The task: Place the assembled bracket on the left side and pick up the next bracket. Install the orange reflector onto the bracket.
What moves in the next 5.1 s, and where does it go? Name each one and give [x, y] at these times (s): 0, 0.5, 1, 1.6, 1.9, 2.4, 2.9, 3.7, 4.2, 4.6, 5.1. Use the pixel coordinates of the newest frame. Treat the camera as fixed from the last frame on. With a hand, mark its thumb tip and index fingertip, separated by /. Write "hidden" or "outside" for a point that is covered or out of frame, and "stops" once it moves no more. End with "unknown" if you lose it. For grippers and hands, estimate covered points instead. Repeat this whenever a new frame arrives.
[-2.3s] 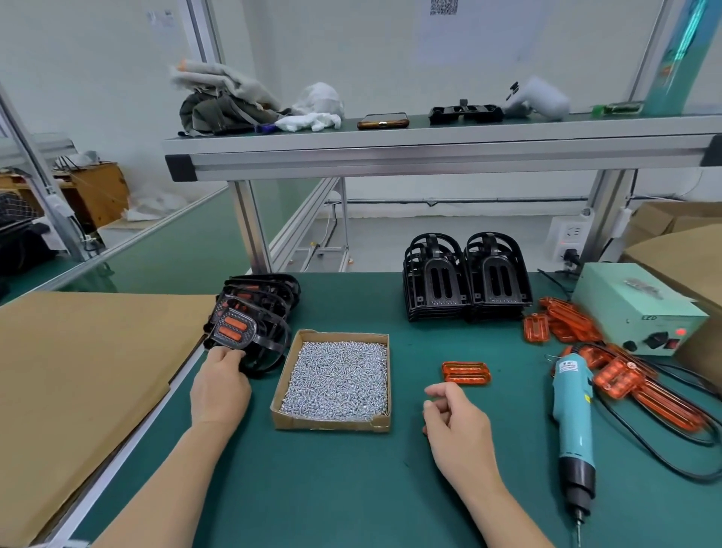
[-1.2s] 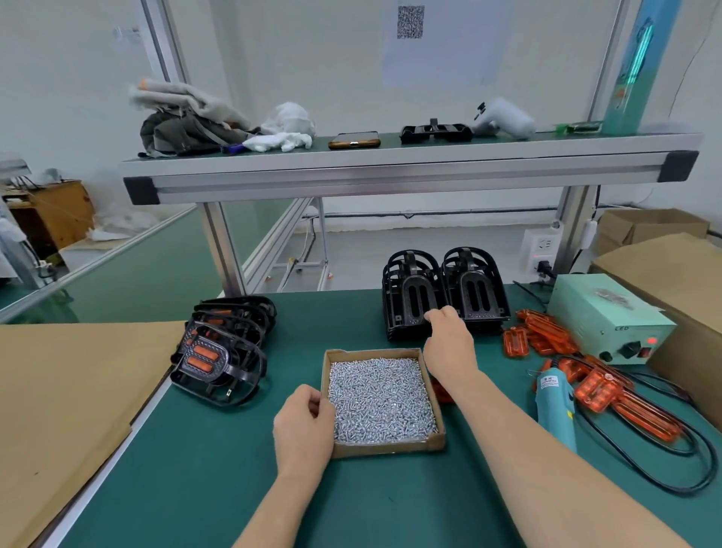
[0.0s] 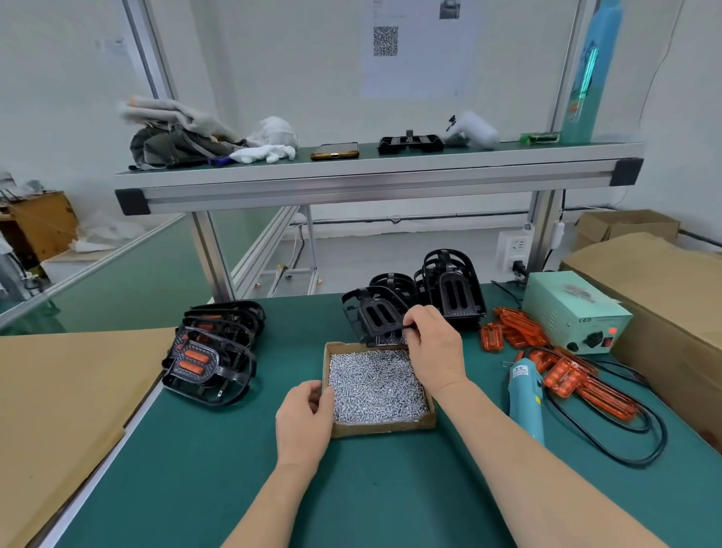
black plastic bracket: [380, 315] [371, 333] [362, 363] [355, 381] [362, 383] [390, 462] [402, 514] [390, 533] stops
orange reflector: [458, 401] [458, 401] [458, 401] [458, 401] [458, 401] [458, 401] [453, 399] [420, 425] [404, 444] [398, 446] [389, 453]
left hand: [330, 388]/[330, 385] [328, 397]/[322, 387] [347, 401]/[346, 405] [330, 391]/[311, 389] [342, 402]/[329, 374] [348, 412]/[368, 405] [385, 443]/[394, 437] [383, 407]/[388, 412] [386, 430]/[381, 428] [380, 437]/[375, 434] [373, 440]/[366, 417]
right hand: [413, 328]/[408, 325] [407, 363]/[410, 362] [389, 395]/[394, 396] [390, 412]/[400, 415] [387, 427]/[388, 421] [466, 375]/[458, 352] [459, 389]/[459, 376] [395, 418]/[419, 400] [378, 446]/[411, 430] [373, 454]/[408, 436] [366, 461]/[397, 440]

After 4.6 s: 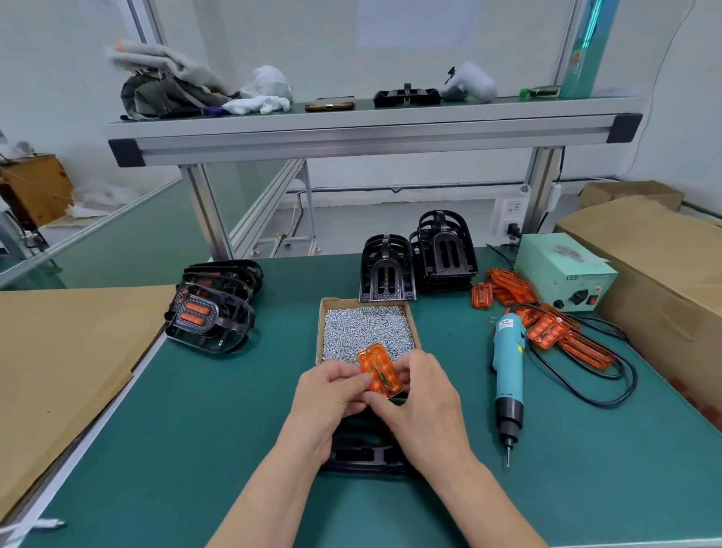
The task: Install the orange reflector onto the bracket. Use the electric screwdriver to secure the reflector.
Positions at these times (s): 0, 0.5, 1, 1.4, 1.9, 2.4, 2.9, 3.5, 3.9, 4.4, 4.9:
black plastic bracket: [370, 438] [370, 438] [370, 438] [370, 438] [370, 438] [370, 438] [374, 435] [401, 418] [409, 415] [414, 419] [414, 419]
orange reflector: [380, 371] [373, 379] [371, 387] [366, 398] [374, 395] [353, 425] [361, 431] [378, 420] [389, 413] [397, 414] [397, 414]
teal electric screwdriver: [509, 375] [509, 375] [509, 375] [509, 375] [509, 375] [509, 375] [509, 375] [512, 370] [522, 366] [504, 327] [524, 314]
left hand: [369, 378]/[365, 376] [362, 379]/[357, 360] [349, 387]/[350, 383] [341, 395]/[345, 400] [314, 404]/[322, 402] [336, 414]/[335, 415] [348, 422]/[337, 416] [359, 418]/[351, 416] [364, 413]/[365, 406] [362, 340]/[368, 328] [369, 339]/[372, 341]
right hand: [362, 391]/[394, 375] [355, 396]/[385, 379] [367, 408]/[379, 380] [368, 410]/[374, 385] [380, 407]/[385, 385] [356, 427]/[358, 423] [374, 413]/[370, 413] [480, 369]/[513, 345] [485, 365]/[502, 360] [482, 303]/[471, 312] [494, 293]/[502, 300]

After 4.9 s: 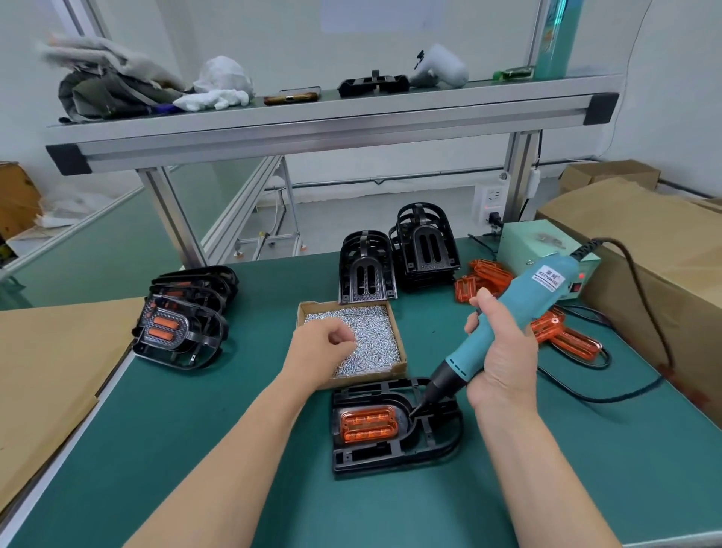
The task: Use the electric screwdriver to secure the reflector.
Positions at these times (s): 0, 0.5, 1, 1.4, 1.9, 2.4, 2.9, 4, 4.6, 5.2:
teal electric screwdriver: [502, 324] [520, 323] [526, 329] [522, 330] [490, 325] [467, 328] [436, 322] [420, 318] [432, 329] [490, 322]
left hand: [349, 344]/[353, 345] [393, 400]/[393, 398] [393, 405]/[394, 400] [392, 406]/[398, 406] [371, 415]/[376, 396] [382, 430]/[388, 425] [382, 430]/[389, 423] [382, 427]/[389, 424] [378, 424]/[384, 434] [337, 339]/[345, 333]
right hand: [475, 290]/[484, 298] [499, 280]/[509, 296] [505, 287]/[514, 300] [496, 291]/[506, 309] [463, 292]/[467, 313] [436, 307]/[439, 324] [403, 304]/[414, 329] [386, 307]/[406, 333] [395, 310]/[401, 327] [462, 288]/[471, 307]

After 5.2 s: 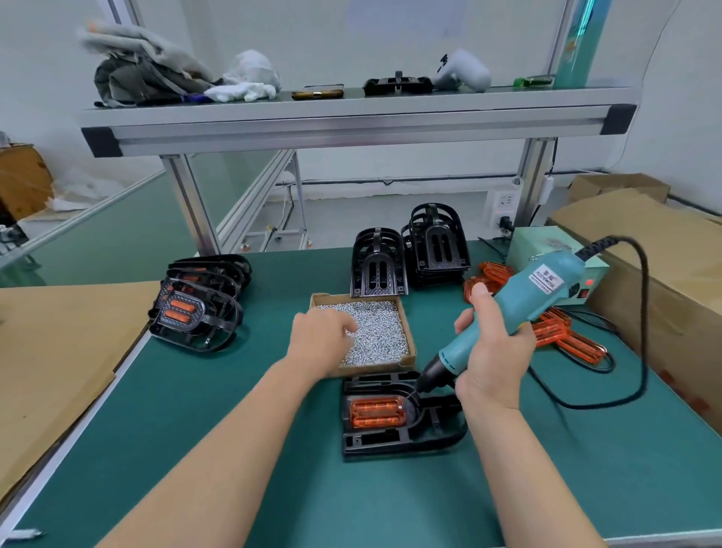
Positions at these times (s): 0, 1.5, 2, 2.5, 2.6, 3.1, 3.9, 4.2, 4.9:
teal electric screwdriver: [504, 316] [508, 305] [505, 309] [502, 315] [499, 315] [432, 310] [397, 314] [374, 313] [373, 318]
left hand: [348, 330]/[357, 325] [377, 393]/[378, 381] [380, 395]/[375, 384] [382, 395]/[372, 387] [380, 397]/[370, 381] [383, 456]/[352, 373] [383, 452]/[360, 398] [383, 452]/[358, 400] [383, 451]/[360, 406]
right hand: [477, 285]/[484, 303] [479, 267]/[485, 288] [476, 272]/[476, 291] [478, 279]/[486, 296] [475, 279]/[482, 297] [400, 286]/[405, 307] [363, 296]/[370, 317] [337, 302]/[348, 319] [336, 310]/[349, 328]

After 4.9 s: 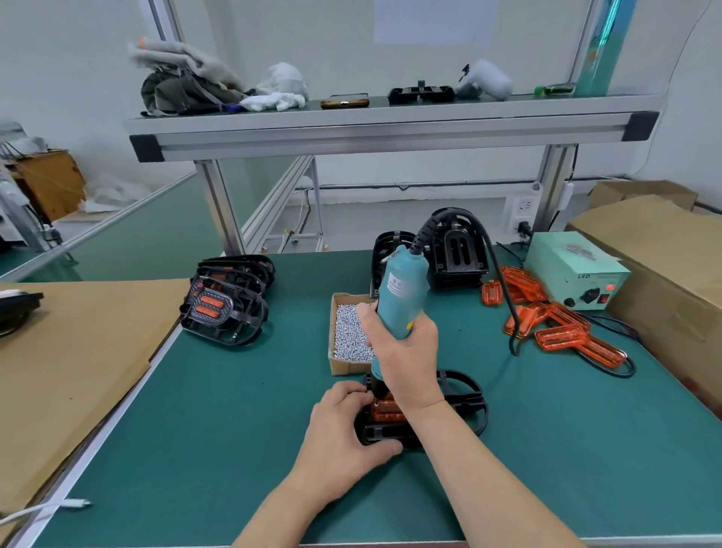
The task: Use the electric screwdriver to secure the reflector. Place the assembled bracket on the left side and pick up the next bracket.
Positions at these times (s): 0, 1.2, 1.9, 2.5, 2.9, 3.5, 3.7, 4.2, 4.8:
black plastic bracket: [414, 412] [426, 390] [400, 404] [397, 409] [398, 407] [394, 390] [389, 367] [311, 319] [232, 319]
orange reflector: [389, 409] hidden [384, 396] [379, 405] [378, 395] [377, 379] [369, 356] [290, 311] [216, 314]
teal electric screwdriver: [396, 313] [522, 360] [531, 366] [517, 372] [518, 382] [520, 388] [521, 382] stops
left hand: [402, 443]/[379, 400] [399, 394]/[393, 378] [374, 377]/[372, 340] [399, 422]/[382, 379] [405, 447]/[401, 445] [386, 412]/[385, 414] [377, 392]/[374, 395] [300, 350]/[305, 345] [217, 353]/[221, 347]
right hand: [361, 305]/[372, 323] [549, 335]/[516, 338] [542, 332]/[520, 343] [509, 342]/[535, 350] [503, 363]/[564, 347] [504, 351]/[497, 339] [503, 353]/[495, 338] [483, 359]/[472, 348] [481, 357]/[470, 347]

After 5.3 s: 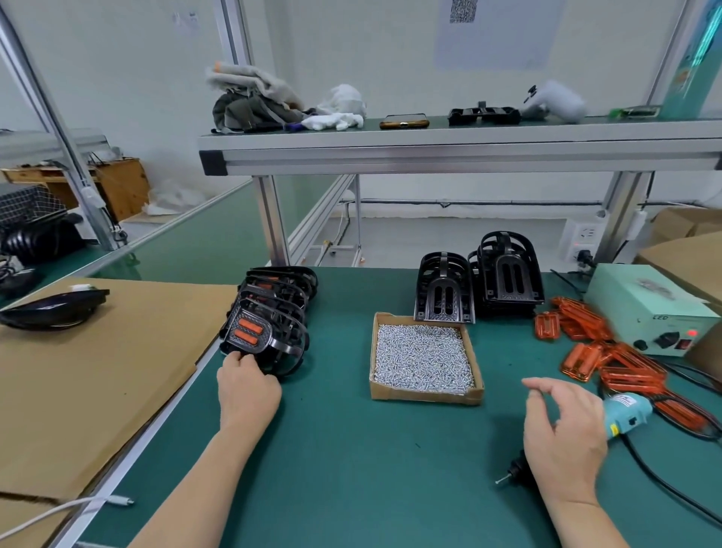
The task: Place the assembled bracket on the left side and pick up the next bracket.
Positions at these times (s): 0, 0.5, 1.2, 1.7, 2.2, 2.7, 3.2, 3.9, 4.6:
black plastic bracket: [265, 337] [259, 329] [253, 313] [255, 312] [254, 314] stops
orange reflector: [248, 331] [239, 326] [235, 309] stops
black plastic bracket: [444, 288] [444, 288] [444, 288] [444, 288] [444, 288] [444, 288] [443, 289] [429, 301] [404, 350]
left hand: [259, 378]/[254, 366] [295, 351]/[281, 334] [289, 342]/[254, 311] [289, 346]/[255, 314] [302, 355]/[264, 317] [332, 368]/[328, 363] [326, 369]/[329, 372] [330, 358]/[332, 370] [370, 383]/[373, 364]
right hand: [535, 396]/[522, 385] [534, 397]/[523, 387] [531, 397]/[518, 386] [530, 396]/[518, 386] [538, 398]/[524, 389] [492, 329]/[497, 319] [475, 313]/[480, 308] [457, 347]/[452, 338] [428, 398]/[421, 384]

